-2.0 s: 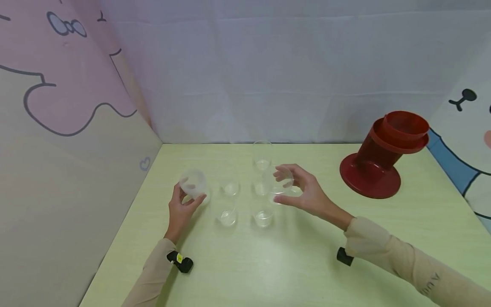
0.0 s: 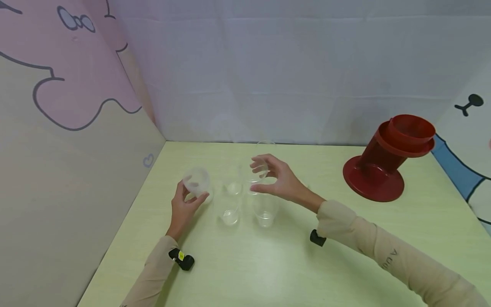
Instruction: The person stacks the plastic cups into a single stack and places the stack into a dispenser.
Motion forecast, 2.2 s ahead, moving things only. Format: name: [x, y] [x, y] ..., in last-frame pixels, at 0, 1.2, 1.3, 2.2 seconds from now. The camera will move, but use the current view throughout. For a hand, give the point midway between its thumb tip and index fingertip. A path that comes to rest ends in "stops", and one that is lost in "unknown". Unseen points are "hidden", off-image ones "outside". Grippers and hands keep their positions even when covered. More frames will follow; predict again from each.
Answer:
clear plastic cup: [255, 173] [240, 170] [237, 170] [224, 164]
right hand: [250, 173] [236, 170] [234, 169] [221, 164]

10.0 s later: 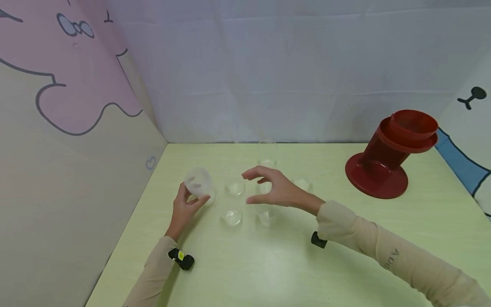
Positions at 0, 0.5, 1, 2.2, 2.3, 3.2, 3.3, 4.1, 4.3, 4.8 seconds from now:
right hand: [243, 189] [248, 192] [254, 197] [262, 203] [262, 203] [265, 208] [266, 209] [266, 209] [266, 208] [266, 204]

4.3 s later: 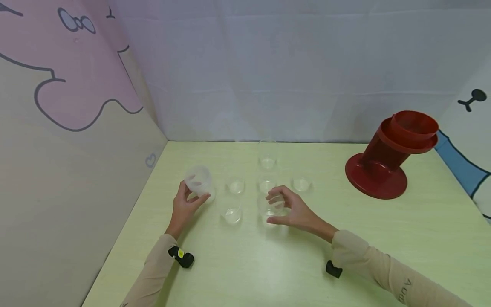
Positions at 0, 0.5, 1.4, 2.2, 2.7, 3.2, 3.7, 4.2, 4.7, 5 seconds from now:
clear plastic cup: [271, 208] [270, 203] [268, 198] [264, 194] [261, 192] [257, 191] [253, 188] [248, 184] [243, 181] [239, 179]
right hand: [266, 207] [266, 203] [263, 196] [258, 192] [256, 191] [252, 189] [249, 186] [244, 182] [239, 179] [236, 176]

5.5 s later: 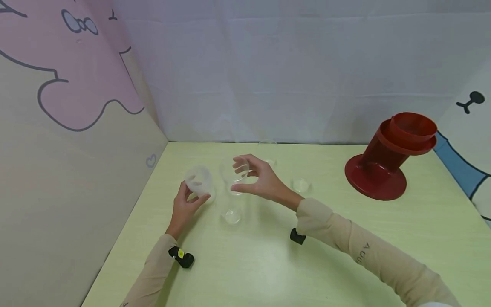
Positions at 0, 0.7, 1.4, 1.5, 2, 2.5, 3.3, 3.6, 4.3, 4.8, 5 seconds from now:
clear plastic cup: [235, 175] [229, 171] [223, 166] [222, 165] [218, 162] [211, 160] [200, 157] [196, 158] [190, 161] [193, 166] [194, 167]
right hand: [231, 173] [226, 170] [219, 165] [219, 165] [215, 160] [210, 158] [198, 152] [194, 154] [188, 158] [191, 162] [192, 164]

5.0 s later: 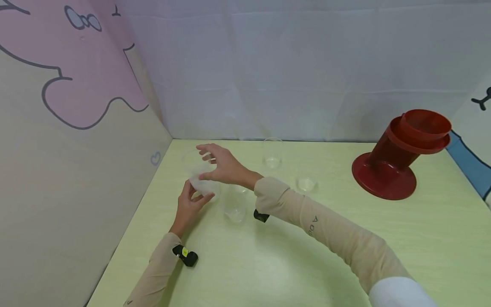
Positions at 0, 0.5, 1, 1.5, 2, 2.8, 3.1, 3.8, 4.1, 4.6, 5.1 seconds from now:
clear plastic cup: [198, 165] [199, 168] [200, 171] [202, 174] [203, 177] [203, 178] [203, 178] [203, 177] hidden hidden hidden
right hand: [196, 162] [198, 164] [200, 165] [201, 168] [202, 171] [204, 174] [204, 173] [209, 176] [212, 179] [217, 185] [222, 189]

